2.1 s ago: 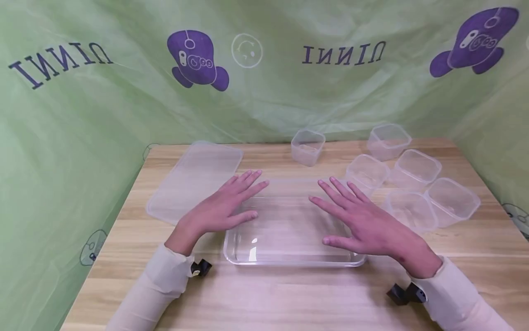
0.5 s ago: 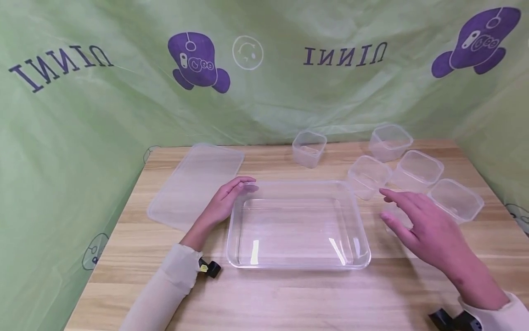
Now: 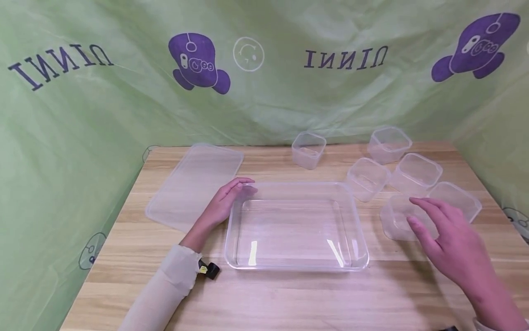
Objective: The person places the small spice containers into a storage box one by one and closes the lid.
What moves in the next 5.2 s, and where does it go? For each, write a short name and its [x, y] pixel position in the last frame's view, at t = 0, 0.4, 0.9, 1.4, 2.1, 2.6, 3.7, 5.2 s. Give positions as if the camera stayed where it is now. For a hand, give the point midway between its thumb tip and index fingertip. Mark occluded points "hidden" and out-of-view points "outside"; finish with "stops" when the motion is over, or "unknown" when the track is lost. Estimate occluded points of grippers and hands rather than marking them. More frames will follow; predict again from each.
small clear plastic container: [407, 216] [407, 216] [407, 216] [407, 216] [408, 217] [409, 220] [391, 198] [341, 201]
right hand: [412, 211] [421, 218] [430, 230] [430, 238] [428, 241] [428, 240] [413, 218] [362, 215]

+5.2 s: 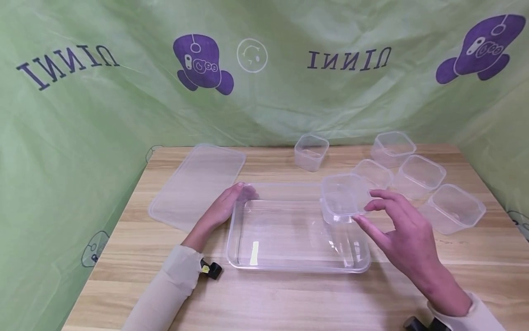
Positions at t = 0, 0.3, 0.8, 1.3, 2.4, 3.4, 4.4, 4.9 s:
small clear plastic container: [345, 200] [340, 204] [340, 204] [334, 204] stops
right hand: [365, 215] [361, 218] [356, 215] [347, 218] [348, 222] [349, 224] [358, 221] [404, 214]

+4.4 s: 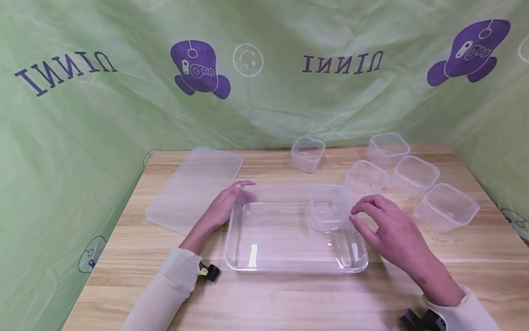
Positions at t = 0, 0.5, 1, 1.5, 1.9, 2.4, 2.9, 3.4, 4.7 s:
right hand: [355, 220] [400, 213] [421, 215] [437, 218] [445, 220] [454, 220] [458, 224] stops

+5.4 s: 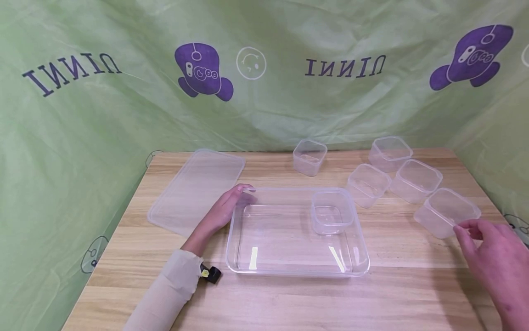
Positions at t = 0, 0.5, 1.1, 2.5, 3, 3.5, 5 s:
small clear plastic container: [447, 213] [447, 214] [447, 211] [414, 202] [403, 203] [387, 206] [350, 227]
right hand: [464, 229] [465, 228] [468, 223] [438, 228] [427, 230] [413, 238] [378, 257]

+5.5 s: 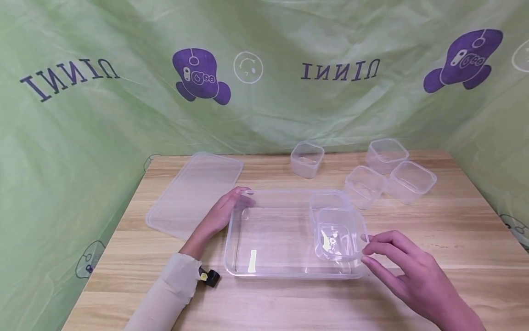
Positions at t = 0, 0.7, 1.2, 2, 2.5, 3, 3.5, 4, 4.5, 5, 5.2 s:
small clear plastic container: [340, 235] [340, 245] [339, 249] stops
right hand: [368, 263] [365, 270] [363, 274] [362, 278] [359, 277] [359, 277] [360, 278] [361, 278] [362, 277] [368, 270] [373, 264]

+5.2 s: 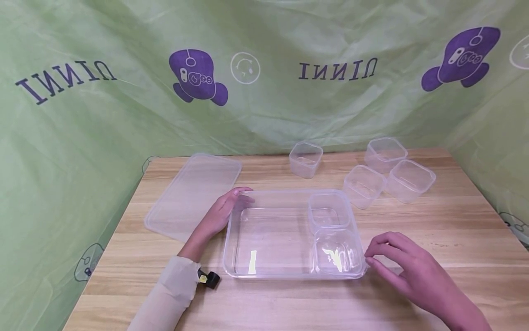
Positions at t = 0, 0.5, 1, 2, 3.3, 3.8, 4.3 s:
right hand: [372, 264] [381, 238] [395, 214] [422, 198] [424, 193] stops

